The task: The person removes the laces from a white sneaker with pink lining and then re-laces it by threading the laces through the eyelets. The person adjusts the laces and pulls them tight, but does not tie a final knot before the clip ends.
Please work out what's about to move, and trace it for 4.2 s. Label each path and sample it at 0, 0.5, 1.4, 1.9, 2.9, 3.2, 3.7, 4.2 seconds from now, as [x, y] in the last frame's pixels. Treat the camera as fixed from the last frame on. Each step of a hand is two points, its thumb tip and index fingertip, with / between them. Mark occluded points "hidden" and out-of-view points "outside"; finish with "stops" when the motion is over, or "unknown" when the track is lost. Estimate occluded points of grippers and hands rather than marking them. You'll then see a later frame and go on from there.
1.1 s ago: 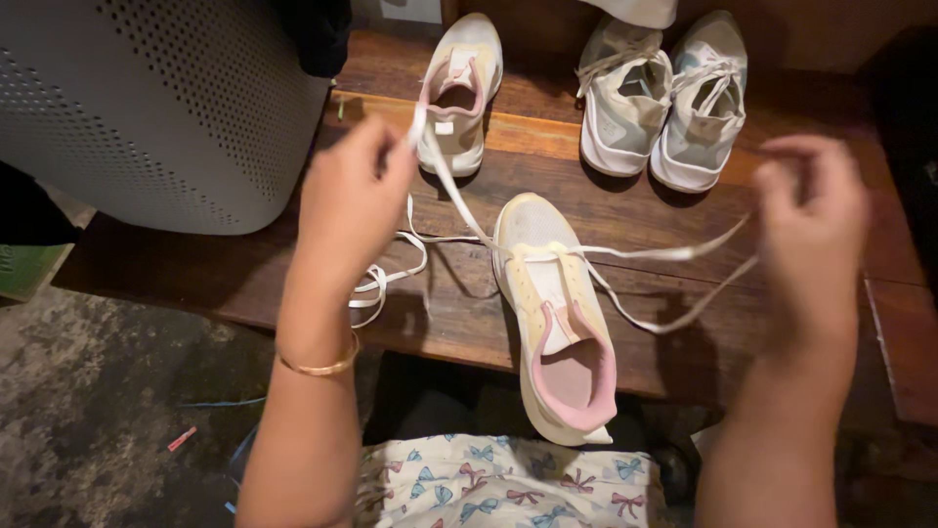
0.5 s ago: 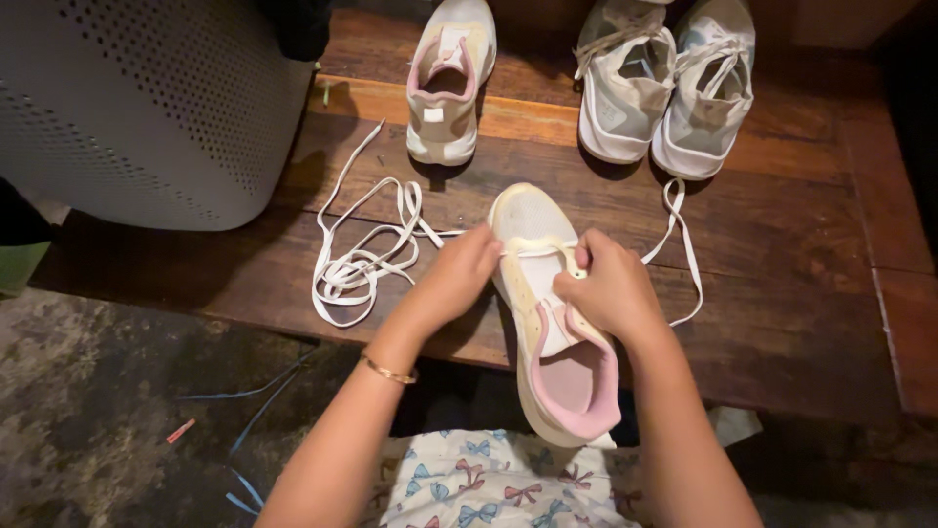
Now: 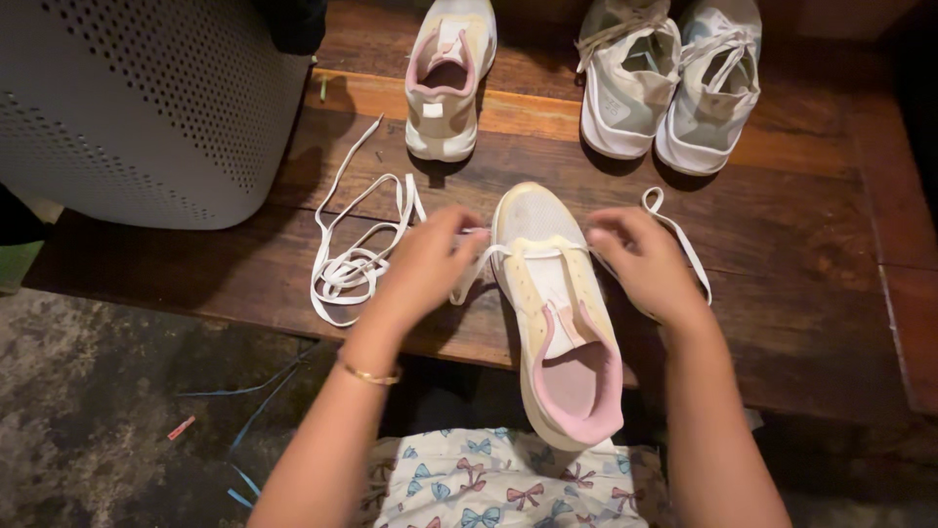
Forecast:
white sneaker with pink lining: [555, 311] [546, 321] [511, 290] [510, 292] [513, 290] [518, 288] [516, 296] [500, 308]
white shoelace threaded in the sneaker: [541, 252] [561, 261] [567, 284] [562, 276] [561, 280] [565, 275] [566, 271] [557, 281]
left hand: [483, 236]/[471, 226] [540, 238]/[526, 231] [565, 295]/[548, 293] [573, 295]/[557, 294] [566, 286]/[546, 279] [568, 282]/[547, 254] [549, 312]/[520, 273] [532, 247]/[513, 246]
right hand: [590, 238]/[591, 222] [598, 276]/[592, 290] [591, 310]/[592, 314] [581, 298]/[579, 300] [578, 308]/[578, 306] [584, 305]/[585, 309] [553, 256]/[561, 250] [556, 258]/[565, 252]

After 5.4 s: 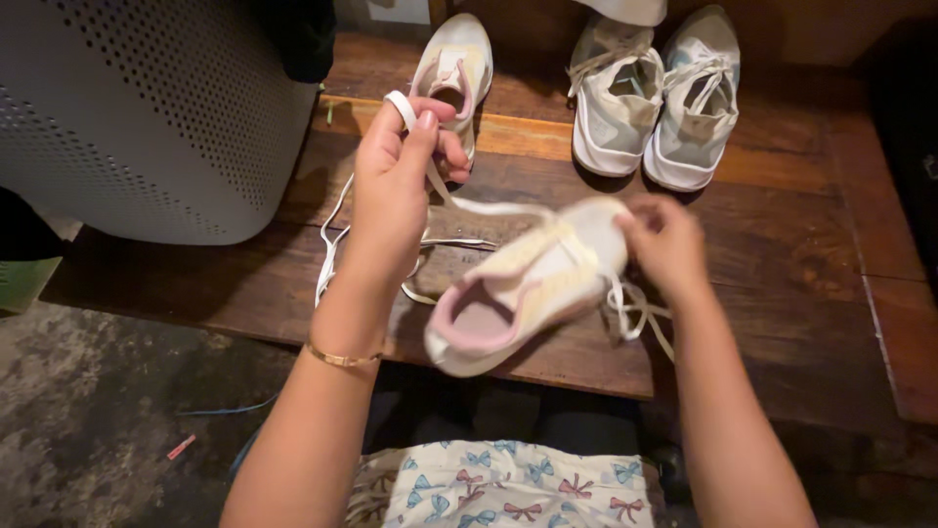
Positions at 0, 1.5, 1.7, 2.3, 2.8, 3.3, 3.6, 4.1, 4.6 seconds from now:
white sneaker with pink lining: [528, 283] [521, 275] [521, 275] [521, 275] [526, 277] [515, 305] [518, 303] [524, 296] [528, 306]
white shoelace threaded in the sneaker: [520, 214] [574, 278] [580, 255] [581, 226] [583, 256] [574, 249] [559, 246] [549, 249] [580, 261]
left hand: [430, 115]/[450, 118] [546, 305]/[544, 263] [519, 230]/[519, 237] [503, 193]/[493, 197] [497, 281]/[489, 228] [484, 335]/[467, 270] [521, 279]/[482, 248] [507, 274]/[497, 248] [498, 272]/[497, 253]
right hand: [618, 217]/[632, 202] [591, 301]/[591, 284] [650, 276]/[651, 256] [712, 271]/[699, 263] [657, 250]/[740, 191] [707, 235]/[703, 235] [591, 237]/[592, 227] [565, 247]/[560, 258] [665, 267]/[653, 266]

